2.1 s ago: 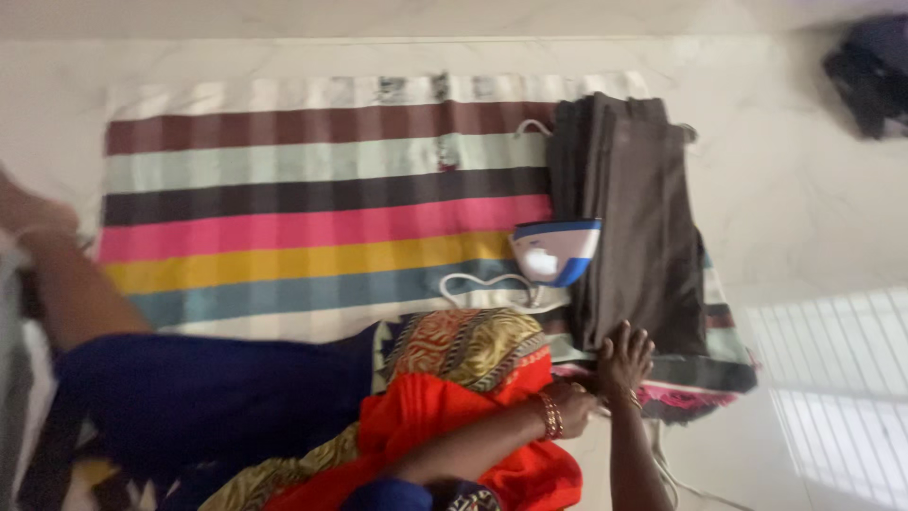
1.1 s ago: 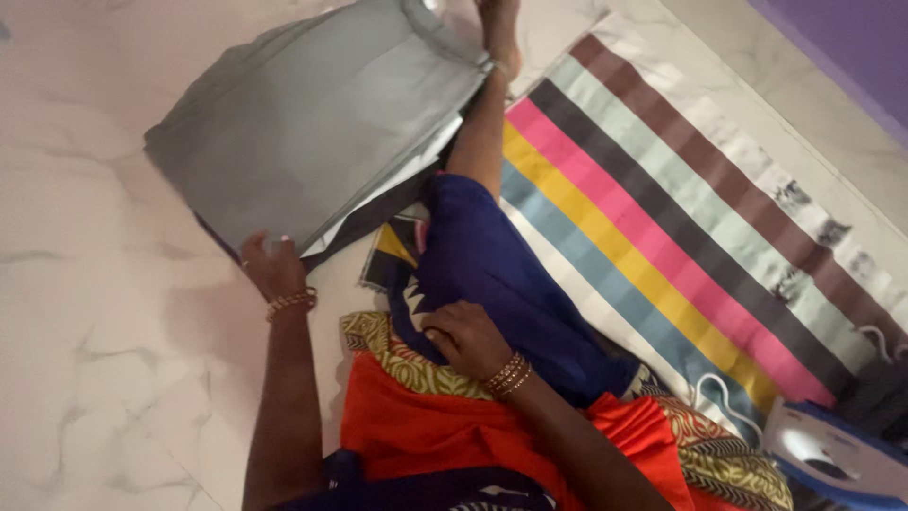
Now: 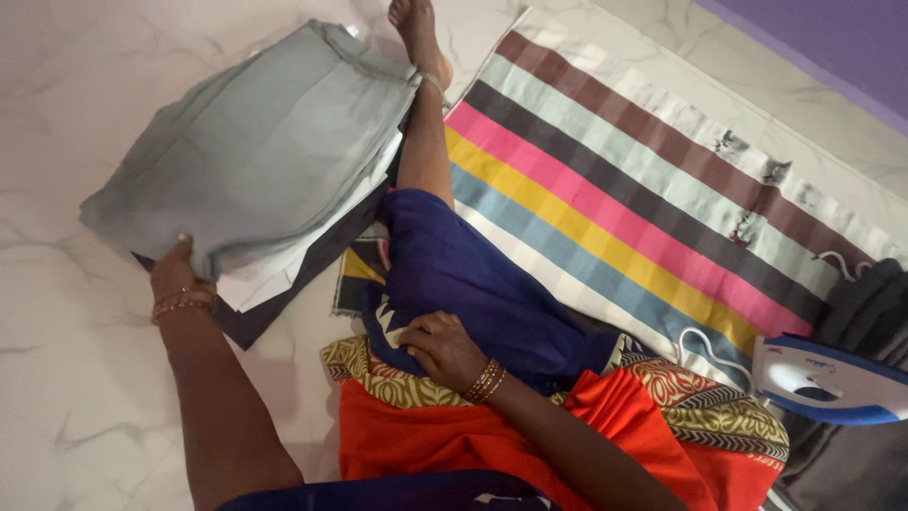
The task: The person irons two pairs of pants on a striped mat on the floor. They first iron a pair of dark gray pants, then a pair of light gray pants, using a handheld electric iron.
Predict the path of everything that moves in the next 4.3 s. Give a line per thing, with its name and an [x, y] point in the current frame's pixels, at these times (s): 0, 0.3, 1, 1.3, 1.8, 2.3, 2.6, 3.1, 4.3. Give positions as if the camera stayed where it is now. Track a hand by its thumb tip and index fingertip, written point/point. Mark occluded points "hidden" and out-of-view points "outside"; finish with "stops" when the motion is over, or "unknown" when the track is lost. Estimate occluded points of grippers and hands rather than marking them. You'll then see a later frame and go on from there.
light gray folded pants: [255, 149] [261, 91] [559, 91] [628, 123] [624, 248] [619, 250] [621, 248] [623, 248] [627, 242]
left hand: [180, 232]/[193, 242] [142, 66]/[157, 69] outside [638, 57]/[619, 13] [518, 265]/[509, 257] [511, 235]/[500, 225] [509, 238]/[498, 223] [511, 242]/[496, 227] [519, 244]/[507, 238]
right hand: [412, 351]/[401, 343] [423, 348]/[415, 341] [553, 292]/[552, 251] [737, 245]/[713, 225] [693, 309]/[669, 310] [684, 297]/[728, 313] [751, 254]/[760, 251] [736, 299]/[755, 311] [732, 294]/[766, 299]

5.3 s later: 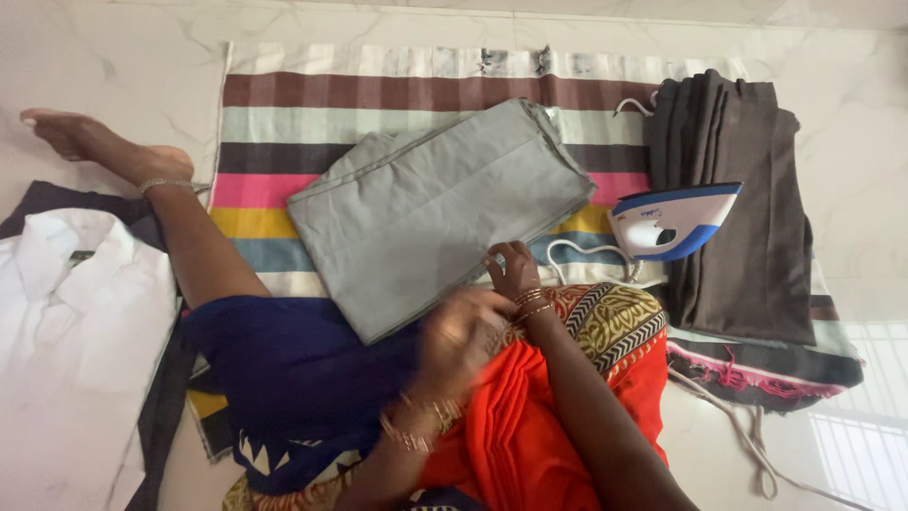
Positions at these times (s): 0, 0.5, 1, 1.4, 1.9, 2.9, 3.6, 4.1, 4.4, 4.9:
blue and white electric iron: [672, 220] [672, 220] [665, 219] [672, 206] [575, 161] [530, 149] [531, 163] [533, 156] [527, 192] [518, 175]
left hand: [263, 186]/[201, 170] [134, 193]/[63, 142] [313, 187]/[296, 153] [502, 292]/[501, 283] [440, 280]/[419, 252] stops
right hand: [487, 261]/[491, 254] [505, 261]/[505, 251] [646, 245]/[696, 244] [659, 220]/[684, 211] [574, 145]/[597, 135] [539, 143]/[549, 102] [543, 159]/[551, 119] [540, 152]/[548, 111] [537, 188]/[545, 147] [530, 174]/[536, 133]

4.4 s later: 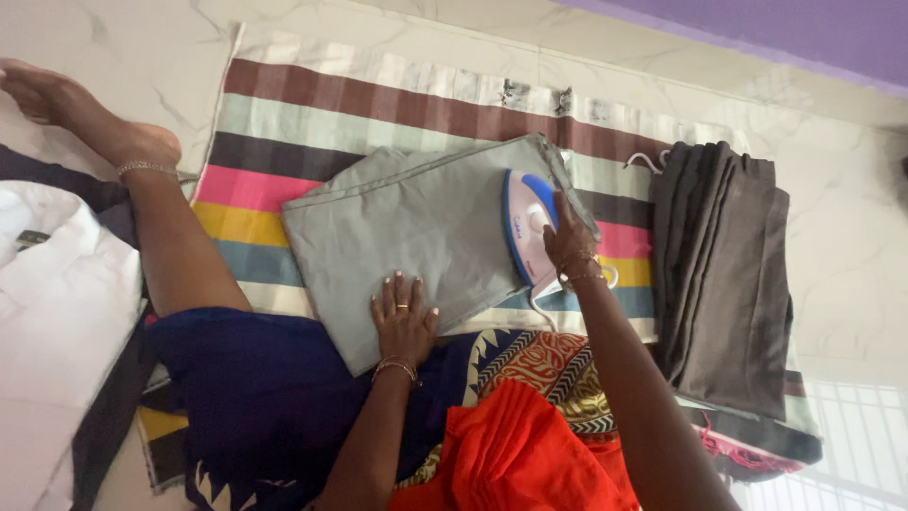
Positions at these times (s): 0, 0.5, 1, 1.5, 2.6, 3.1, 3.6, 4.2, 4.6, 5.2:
blue and white electric iron: [535, 230] [528, 211] [488, 234] [481, 220] [414, 266] [394, 237] [385, 262] [370, 252] [354, 252] [345, 272]
left hand: [433, 310]/[416, 278] [433, 310]/[415, 278] [432, 310]/[413, 280] [428, 313]/[410, 282] [384, 323]/[348, 294] [381, 332]/[347, 301] [378, 350]/[351, 316] [383, 358]/[354, 329] [385, 354]/[348, 328] [394, 364]/[359, 336]
right hand: [545, 227]/[560, 188] [540, 212]/[553, 172] [499, 231]/[508, 191] [489, 216]/[497, 174] [427, 262]/[430, 219] [400, 235]/[405, 193] [394, 261]/[397, 217] [378, 249]/[381, 206] [363, 249]/[365, 204] [357, 271]/[357, 225]

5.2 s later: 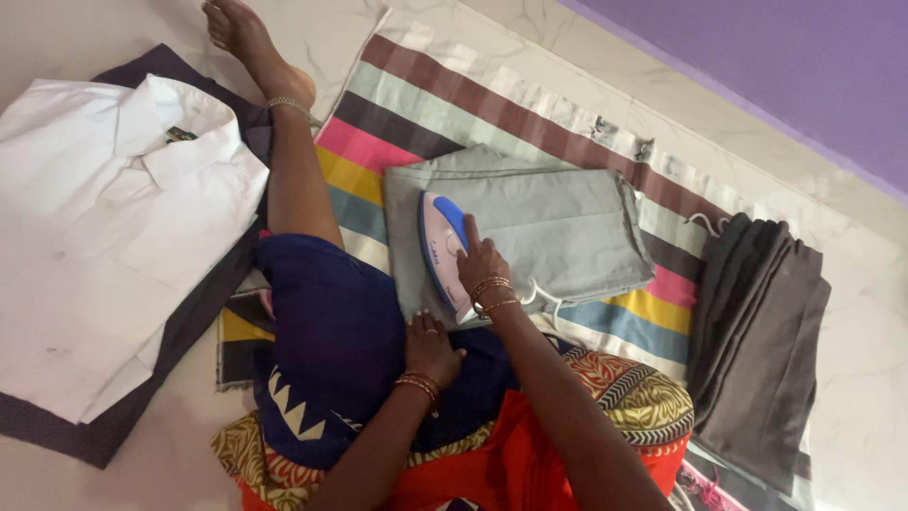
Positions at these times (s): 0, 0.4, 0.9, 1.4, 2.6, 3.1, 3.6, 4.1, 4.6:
blue and white electric iron: [448, 253] [435, 222] [428, 245] [419, 233] [410, 268] [448, 288] [483, 265] [478, 245] [491, 233]
left hand: [463, 351]/[435, 316] [464, 353]/[436, 318] [472, 362]/[443, 332] [473, 367]/[446, 338] [481, 381]/[461, 357] [461, 352]/[456, 355] [455, 286]/[437, 255] [455, 291]/[430, 259] [470, 321]/[432, 261]
right hand: [458, 254]/[471, 214] [444, 223]/[459, 182] [437, 246]/[451, 204] [427, 233]/[441, 192] [417, 266]/[431, 223] [458, 283]/[472, 243] [494, 265]/[510, 229] [487, 248]/[503, 210] [501, 233]/[517, 196]

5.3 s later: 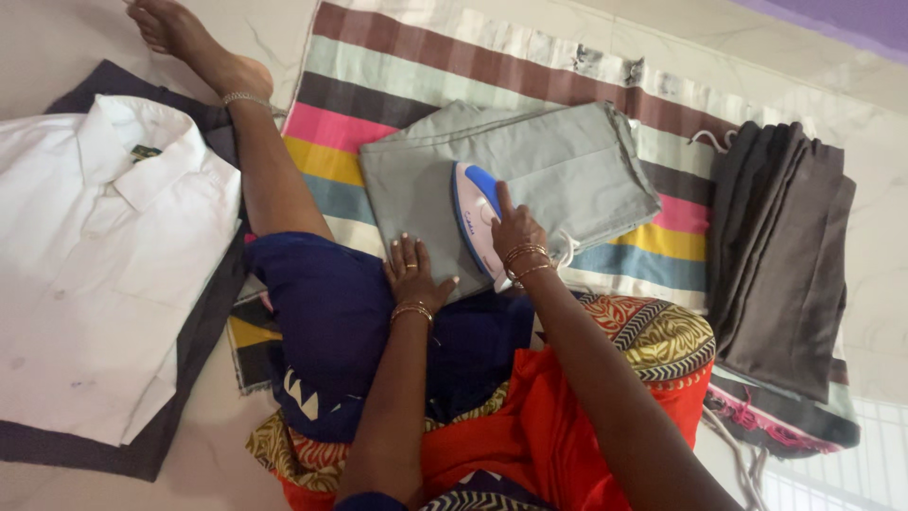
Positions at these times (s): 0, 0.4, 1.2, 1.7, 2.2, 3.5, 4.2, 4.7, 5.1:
blue and white electric iron: [482, 221] [480, 194] [529, 188] [552, 181] [552, 174] [564, 192] [565, 192] [565, 194] [580, 195]
left hand: [455, 280]/[416, 239] [457, 280]/[419, 239] [460, 282]/[419, 235] [468, 261]/[440, 228] stops
right hand: [492, 223]/[503, 181] [491, 193]/[504, 153] [542, 185]/[561, 148] [561, 181]/[582, 149] [563, 174]/[583, 140] [575, 192]/[596, 161] [577, 195]/[599, 163] [578, 195]/[597, 167] [594, 192]/[613, 162]

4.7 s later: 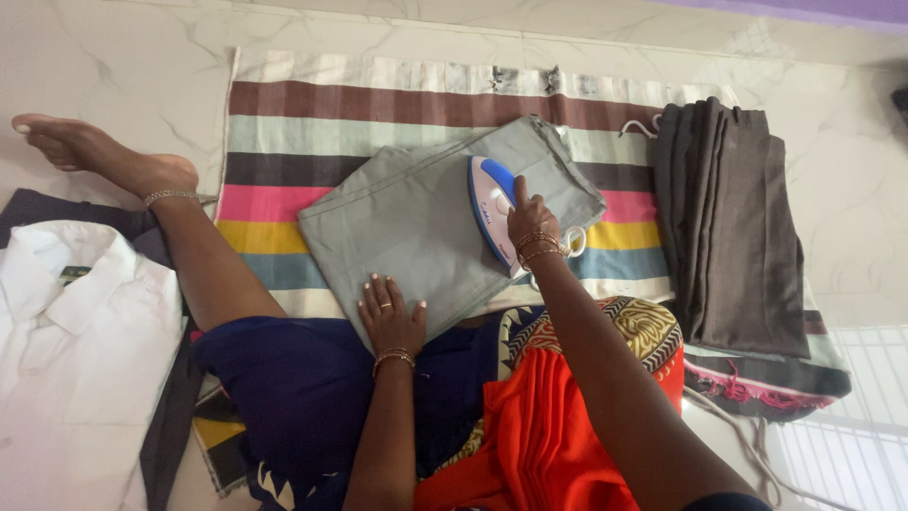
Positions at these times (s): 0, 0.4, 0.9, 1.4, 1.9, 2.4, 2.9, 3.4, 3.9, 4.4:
blue and white electric iron: [497, 213] [513, 209] [559, 194] [559, 162] [558, 157] [566, 149] [565, 165] [577, 146] [575, 197] [577, 173]
right hand: [510, 211]/[521, 180] [525, 203]/[536, 170] [575, 193]/[586, 160] [574, 156]/[589, 123] [571, 151]/[585, 116] [581, 149]/[595, 107] [582, 163]/[592, 127] [594, 144]/[605, 109] [589, 197]/[599, 159] [593, 175]/[603, 140]

